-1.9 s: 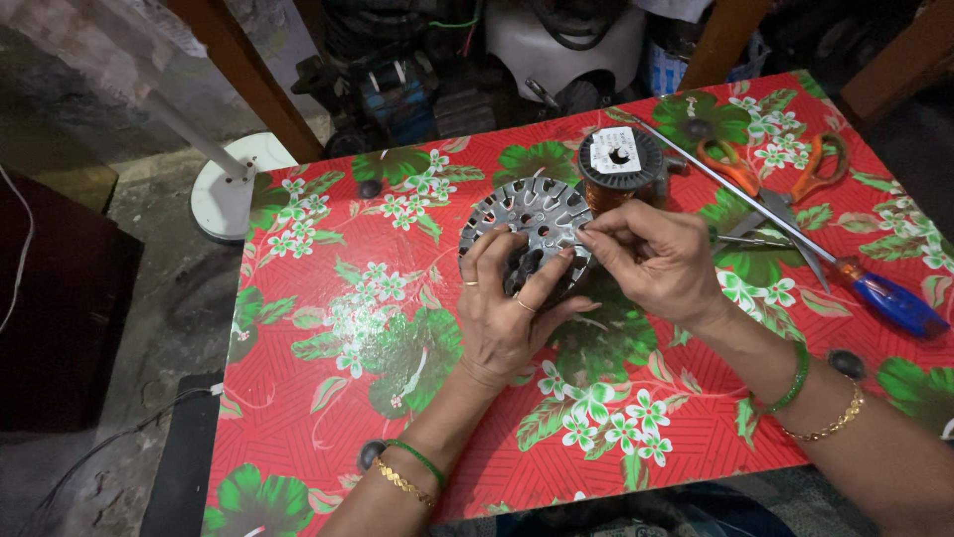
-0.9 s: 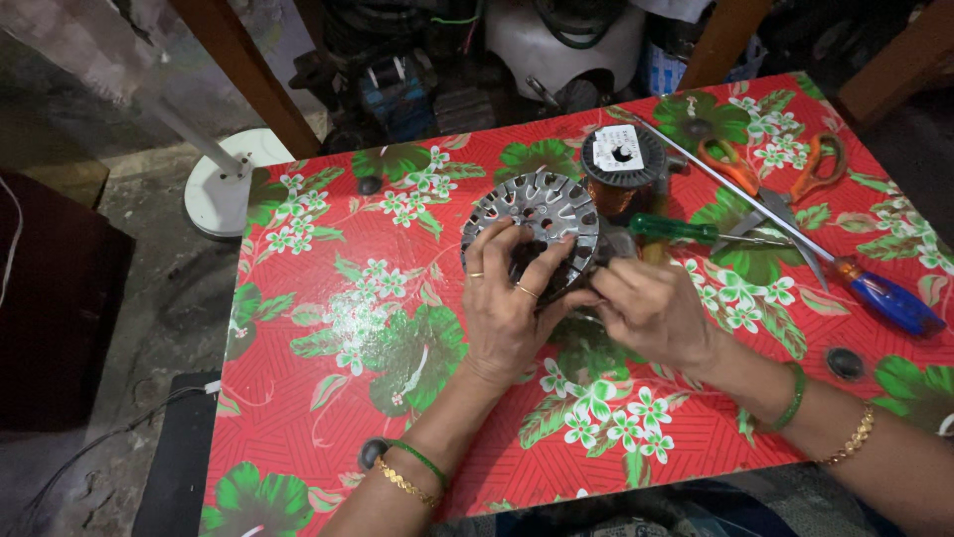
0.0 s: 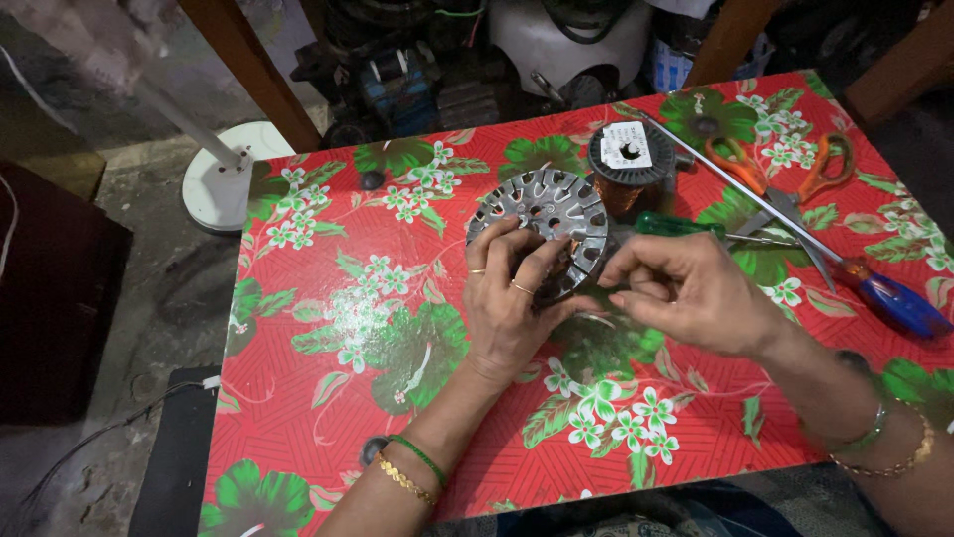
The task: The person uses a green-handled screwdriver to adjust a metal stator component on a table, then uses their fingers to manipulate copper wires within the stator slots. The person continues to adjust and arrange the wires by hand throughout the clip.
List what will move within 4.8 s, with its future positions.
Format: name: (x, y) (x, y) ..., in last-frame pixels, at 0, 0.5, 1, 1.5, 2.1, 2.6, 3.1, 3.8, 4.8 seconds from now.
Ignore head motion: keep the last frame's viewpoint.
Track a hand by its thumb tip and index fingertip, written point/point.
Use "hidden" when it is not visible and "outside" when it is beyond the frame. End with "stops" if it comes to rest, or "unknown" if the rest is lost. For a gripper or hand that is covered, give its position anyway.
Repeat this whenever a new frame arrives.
thin copper wire strand: (602, 288) (573, 265) (542, 233) (548, 230) (603, 229) (608, 245) (605, 236) (599, 269) (581, 255)
left hand: (594, 303)/(562, 235) (596, 298)/(543, 220) (597, 303)/(540, 228) (594, 303)/(567, 244) (591, 304)/(561, 243) (594, 302)/(566, 239) (595, 303)/(584, 241) (596, 298)/(563, 228) (597, 296)/(557, 238)
right hand: (614, 305)/(606, 293) (591, 282)/(598, 264) (565, 240)/(554, 223) (566, 235)/(562, 219) (617, 244)/(610, 224) (619, 254)/(620, 249) (619, 245)/(618, 257) (594, 278)/(583, 270) (590, 275)/(606, 258)

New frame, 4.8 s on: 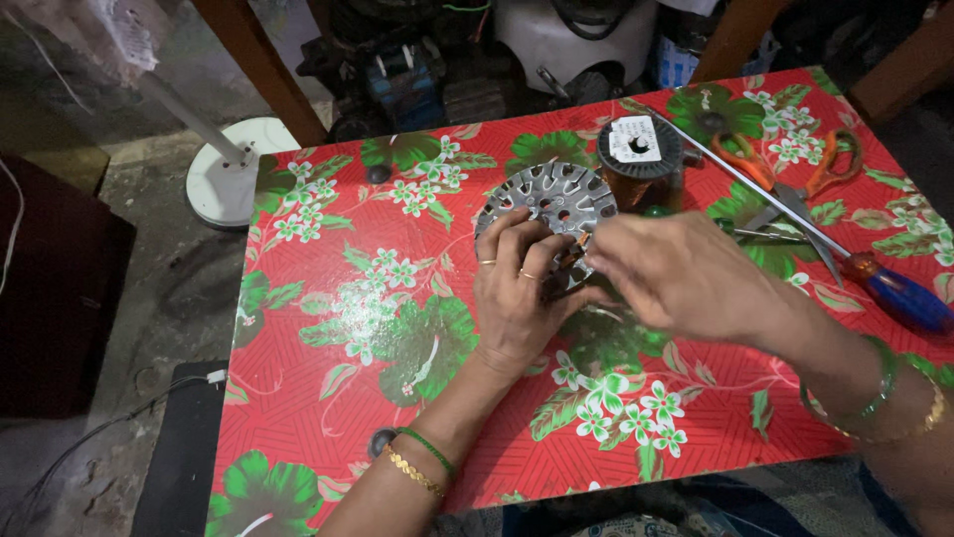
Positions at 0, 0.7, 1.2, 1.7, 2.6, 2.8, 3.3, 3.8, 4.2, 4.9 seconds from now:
thin copper wire strand: (587, 251) (574, 236) (548, 216) (549, 219) (620, 250) (621, 242) (612, 247) (602, 271) (598, 276) (601, 282)
left hand: (602, 292)/(563, 233) (612, 279)/(564, 233) (610, 280)/(549, 213) (607, 280)/(580, 238) (603, 284)/(574, 232) (601, 284)/(575, 232) (599, 287)/(574, 233) (585, 272)/(562, 218) (593, 238)/(585, 219) (528, 237)/(518, 215)
right hand: (596, 270)/(611, 254) (591, 241)/(589, 229) (561, 216)/(558, 196) (562, 226)/(563, 210) (631, 257)/(631, 250) (630, 248)/(627, 250) (616, 250)/(605, 250) (603, 294)/(608, 284) (595, 294)/(605, 291) (605, 292)/(609, 288)

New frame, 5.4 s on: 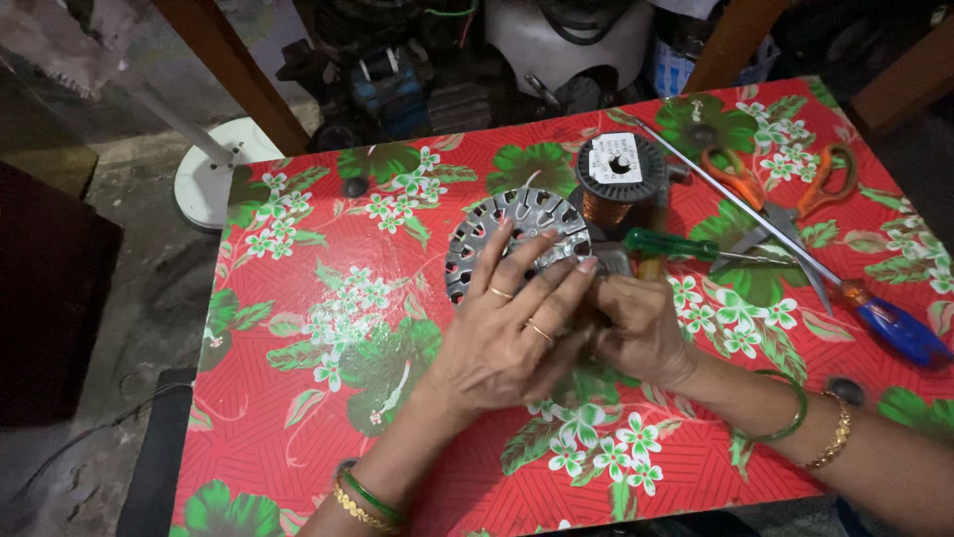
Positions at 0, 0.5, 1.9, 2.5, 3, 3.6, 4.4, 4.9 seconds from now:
thin copper wire strand: (592, 288) (596, 276) (591, 296) (595, 294) (588, 284) (568, 269) (590, 194) (567, 252)
left hand: (581, 328)/(585, 263) (579, 322)/(566, 256) (595, 303)/(518, 231) (598, 303)/(533, 230) (602, 301)/(525, 225) (613, 304)/(532, 226) (539, 269)/(534, 231) (556, 287)/(531, 236)
right hand: (579, 317)/(596, 306) (584, 311)/(590, 285) (582, 328)/(573, 319) (617, 318)/(605, 295) (610, 304)/(601, 272) (588, 268)/(576, 253) (607, 205)/(610, 182) (570, 296)/(581, 247)

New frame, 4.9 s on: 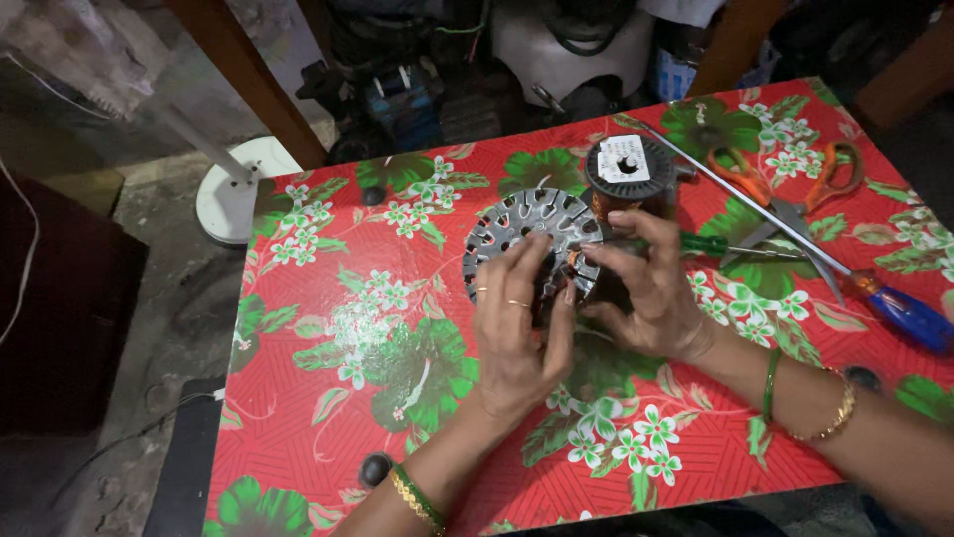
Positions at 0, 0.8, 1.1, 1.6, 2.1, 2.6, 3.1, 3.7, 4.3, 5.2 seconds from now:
round slotted metal stator: (532, 255) (530, 267) (531, 270) (536, 267) (536, 268) (536, 267) (537, 267) (536, 269) (548, 271) (546, 274)
thin copper wire strand: (578, 254) (572, 236) (570, 238) (573, 232) (574, 233) (574, 232) (575, 228) (582, 233) (597, 205) (606, 223)
left hand: (569, 287)/(544, 237) (563, 294)/(560, 241) (560, 295)/(557, 252) (568, 284)/(561, 244) (575, 283)/(563, 251) (572, 282)/(565, 249) (554, 251)/(551, 237) (541, 231)/(532, 231) (548, 239)/(537, 232) (548, 242)/(541, 233)
right hand: (583, 298)/(592, 248) (600, 269)/(578, 228) (598, 270)/(579, 230) (598, 263)/(581, 225) (601, 261)/(579, 227) (599, 260)/(579, 221) (594, 261)/(583, 211) (582, 285)/(601, 233) (609, 244)/(613, 202) (623, 234)/(607, 204)

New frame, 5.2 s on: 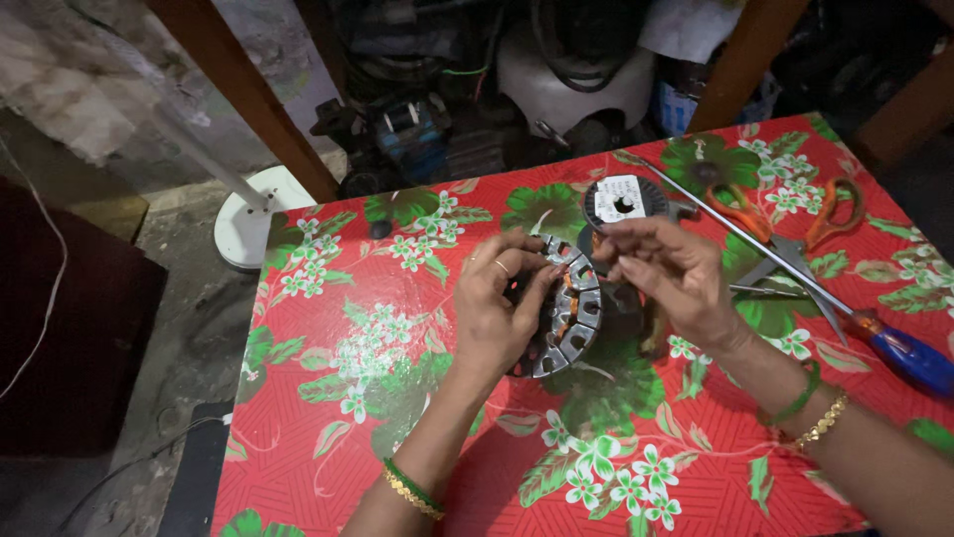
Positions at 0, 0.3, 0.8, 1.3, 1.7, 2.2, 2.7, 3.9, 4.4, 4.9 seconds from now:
thin copper wire strand: (608, 254) (597, 248) (597, 265) (598, 281) (600, 282) (599, 280) (601, 281) (602, 279) (594, 274) (594, 269)
left hand: (551, 273)/(544, 264) (550, 273)/(542, 263) (547, 263)/(544, 250) (544, 289)/(565, 271) (543, 295)/(542, 265) (555, 291)/(541, 266) (545, 320)/(543, 285) (549, 269)/(542, 259) (521, 256)/(521, 256) (561, 295)/(556, 274)
right hand: (625, 265)/(609, 235) (606, 254)/(600, 249) (612, 295)/(599, 277) (607, 309)/(594, 294) (610, 309)/(592, 289) (611, 305)/(593, 287) (616, 305)/(598, 288) (609, 310)/(597, 293) (609, 299)/(600, 273) (594, 313)/(592, 267)

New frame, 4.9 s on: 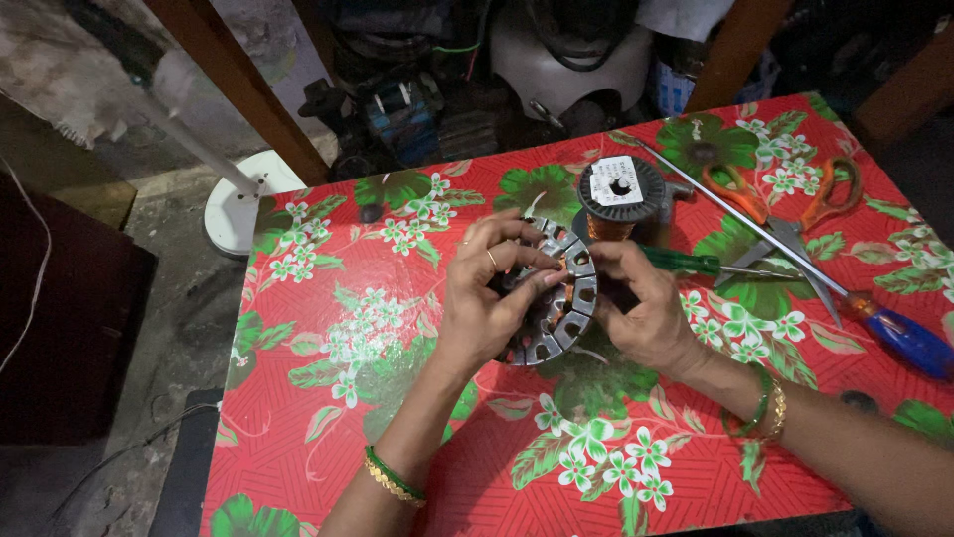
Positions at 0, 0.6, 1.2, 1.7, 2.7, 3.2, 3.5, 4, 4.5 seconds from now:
thin copper wire strand: (589, 254) (599, 288) (604, 287) (609, 271) (565, 170) (615, 137) (575, 60) (718, 99) hidden
left hand: (555, 280)/(550, 259) (558, 276)/(549, 258) (553, 271)/(565, 248) (604, 291)/(603, 253) (608, 292)/(606, 273) (605, 295)/(603, 276) (608, 301)/(607, 282) (607, 308)/(610, 287) (610, 315)/(605, 295)
right hand: (589, 298)/(587, 252) (607, 302)/(604, 303) (623, 296)/(619, 288) (620, 282)/(622, 272) (546, 164)/(563, 148) (614, 145)/(619, 154) (564, 61)/(580, 42) (750, 95)/(739, 111) outside

